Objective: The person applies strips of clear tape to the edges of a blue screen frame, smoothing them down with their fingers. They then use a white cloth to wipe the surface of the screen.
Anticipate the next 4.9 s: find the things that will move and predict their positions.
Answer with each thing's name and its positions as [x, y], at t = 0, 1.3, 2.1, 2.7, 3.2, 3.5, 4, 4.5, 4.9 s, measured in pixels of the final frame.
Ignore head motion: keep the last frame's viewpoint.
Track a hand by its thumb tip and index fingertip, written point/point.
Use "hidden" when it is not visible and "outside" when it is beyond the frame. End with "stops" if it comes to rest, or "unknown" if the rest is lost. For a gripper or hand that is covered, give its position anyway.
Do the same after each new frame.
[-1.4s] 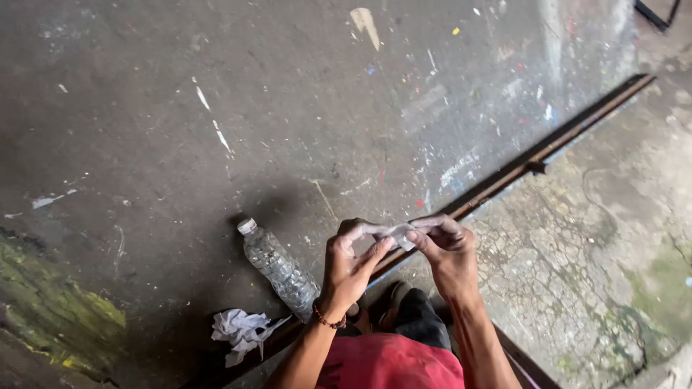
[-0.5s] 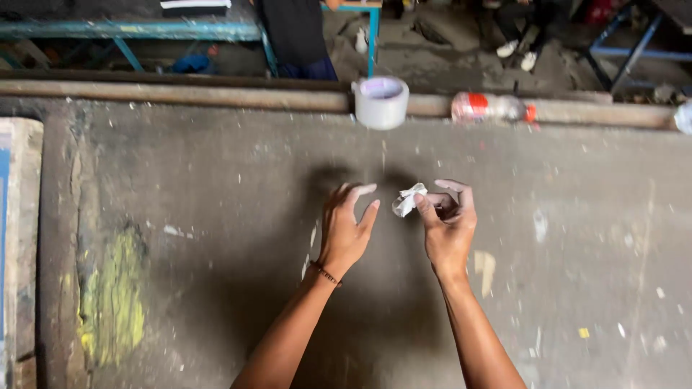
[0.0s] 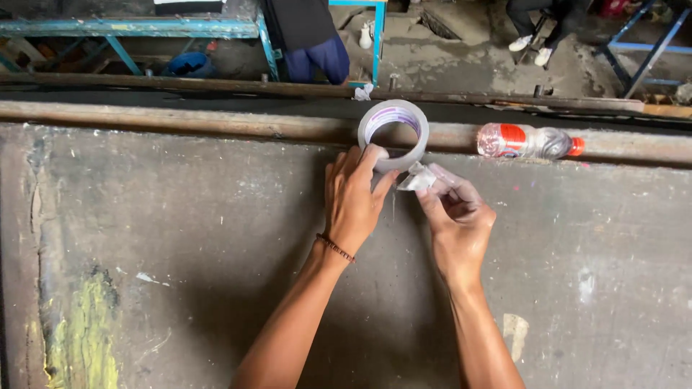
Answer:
roll of clear tape: [393, 134] outside outside outside outside outside outside outside outside
crumpled scrap of tape: [416, 178] outside hidden hidden hidden hidden hidden hidden hidden
left hand: [400, 172]/[387, 156] outside outside outside outside outside outside outside outside/[51, 372]
right hand: [415, 187]/[430, 168] outside outside outside outside outside outside outside outside

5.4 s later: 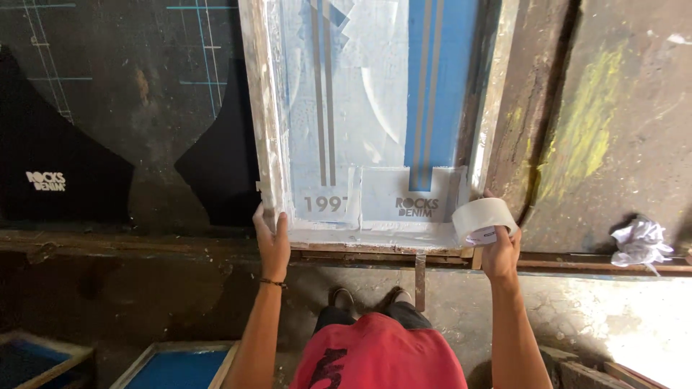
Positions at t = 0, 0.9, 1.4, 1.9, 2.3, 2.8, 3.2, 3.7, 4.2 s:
roll of clear tape: [483, 221] [639, 296] outside [664, 386] [491, 200] [482, 192] [586, 183] [640, 183] [627, 200]
blue screen frame with 1997 stencil: [376, 121] [479, 145] [471, 159] [435, 187] [409, 160] [383, 135] [452, 124] [503, 118] [508, 124]
left hand: [282, 211]/[261, 201] [365, 210]/[353, 197] [493, 232]/[535, 225] outside/[510, 332] [393, 319]/[351, 232] [289, 241]/[281, 229] [325, 192]/[327, 183] [350, 164]/[356, 165] [359, 177]/[354, 161]
right hand: [492, 220]/[486, 199] [652, 295]/[661, 251] [672, 374]/[640, 331] [690, 366]/[641, 357] [499, 198]/[500, 182] [496, 190]/[485, 180] [604, 183]/[596, 171] [657, 189]/[653, 182] [640, 208]/[634, 191]

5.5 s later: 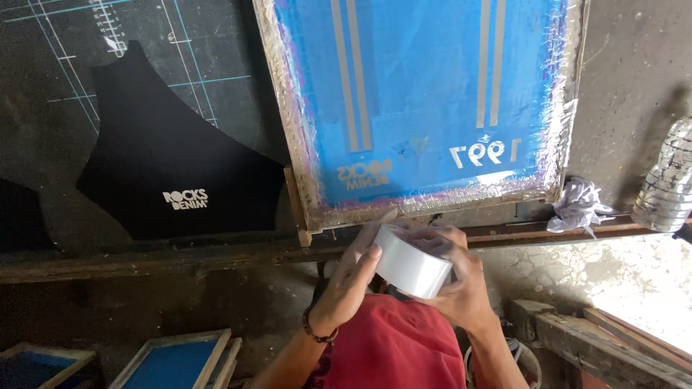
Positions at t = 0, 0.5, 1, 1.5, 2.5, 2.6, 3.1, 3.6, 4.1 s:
roll of clear tape: [413, 260] [407, 254] [407, 255] [394, 245] [392, 245] [394, 243] [389, 244] [374, 240] [393, 219]
left hand: [379, 248]/[394, 212] [355, 260]/[364, 274] [406, 260]/[397, 212] [392, 252]/[379, 229] [381, 244]/[374, 239] [379, 243]/[373, 239] [373, 235]/[364, 213] [341, 222]/[341, 220] [325, 197]/[328, 202]
right hand: [399, 293]/[415, 251] [393, 281]/[415, 258] [396, 286]/[408, 256] [387, 285]/[393, 236] [385, 285]/[378, 241] [389, 284]/[383, 243] [385, 274]/[384, 228] [382, 276]/[375, 240] [389, 226]/[383, 209]

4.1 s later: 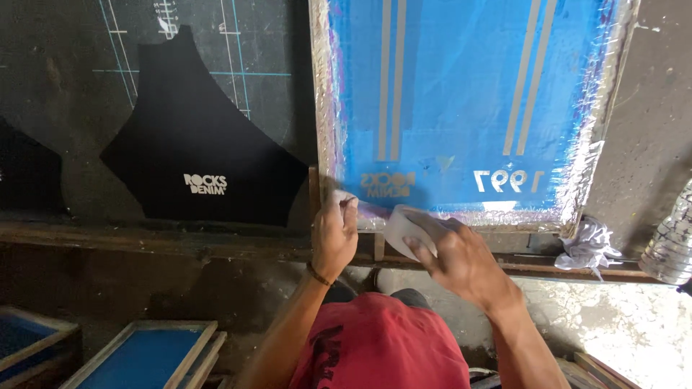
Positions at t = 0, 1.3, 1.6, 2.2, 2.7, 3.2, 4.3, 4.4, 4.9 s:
roll of clear tape: [415, 233] [457, 270] [464, 276] [468, 265] [468, 253] [468, 234] [473, 206] stops
left hand: [351, 200]/[353, 205] [339, 238]/[341, 242] [348, 243]/[350, 246] [360, 246]/[355, 242] [360, 239]/[358, 234] [356, 213]/[356, 215] [365, 198]/[360, 195] stops
right hand: [411, 240]/[407, 222] [444, 271]/[446, 259] [447, 274]/[447, 263] [452, 261]/[452, 255] [458, 250]/[452, 242] [459, 227]/[454, 221] [459, 199]/[456, 193] [456, 199]/[456, 196] [461, 202]/[457, 200]

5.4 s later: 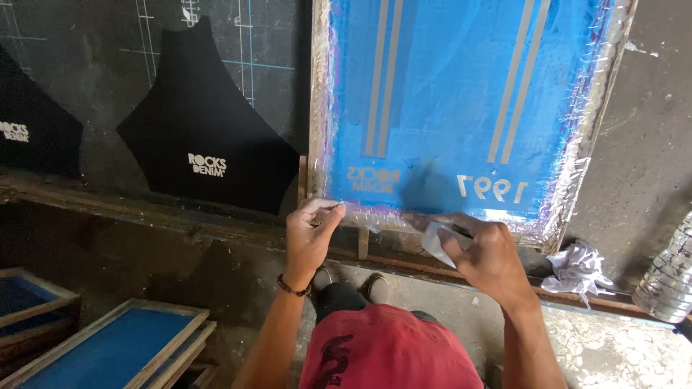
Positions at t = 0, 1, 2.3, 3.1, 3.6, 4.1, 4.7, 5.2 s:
roll of clear tape: [448, 243] [458, 278] [448, 281] [441, 274] [437, 246] [504, 302] [687, 358] outside
left hand: [344, 208]/[343, 209] [348, 229]/[351, 231] [352, 238]/[356, 241] [340, 235]/[343, 240] [331, 206]/[334, 217] [424, 224]/[431, 226] [619, 280]/[626, 283] outside
right hand: [443, 233]/[437, 228] [444, 271]/[435, 263] [442, 270]/[438, 267] [428, 262]/[426, 260] [425, 230]/[421, 231] [518, 299]/[523, 287] outside outside

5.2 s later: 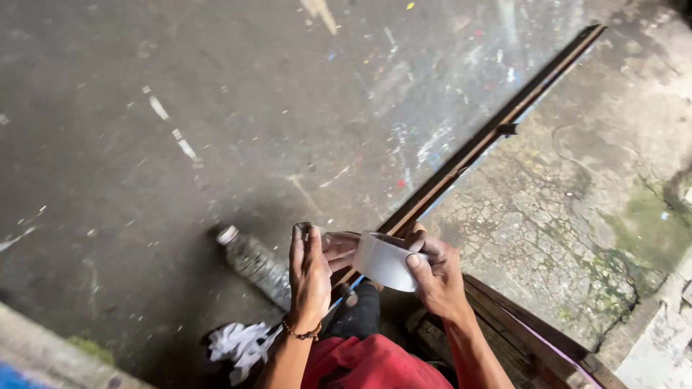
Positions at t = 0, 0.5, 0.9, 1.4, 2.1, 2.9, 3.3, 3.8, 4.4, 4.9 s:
roll of clear tape: [387, 261] [475, 155] [539, 89] [546, 43] outside outside outside outside [561, 89] [414, 247]
small razor blade: hidden hidden hidden hidden hidden outside outside outside [514, 50] [373, 207]
left hand: [317, 234]/[324, 231] [427, 128]/[432, 138] [480, 80]/[486, 88] [492, 48]/[491, 48] outside outside outside outside [564, 132]/[553, 132] [399, 316]/[393, 311]
right hand: [406, 255]/[412, 268] [499, 150]/[489, 161] [585, 54]/[569, 69] [583, 14]/[582, 16] outside outside outside outside [515, 38]/[512, 46] [380, 197]/[365, 203]

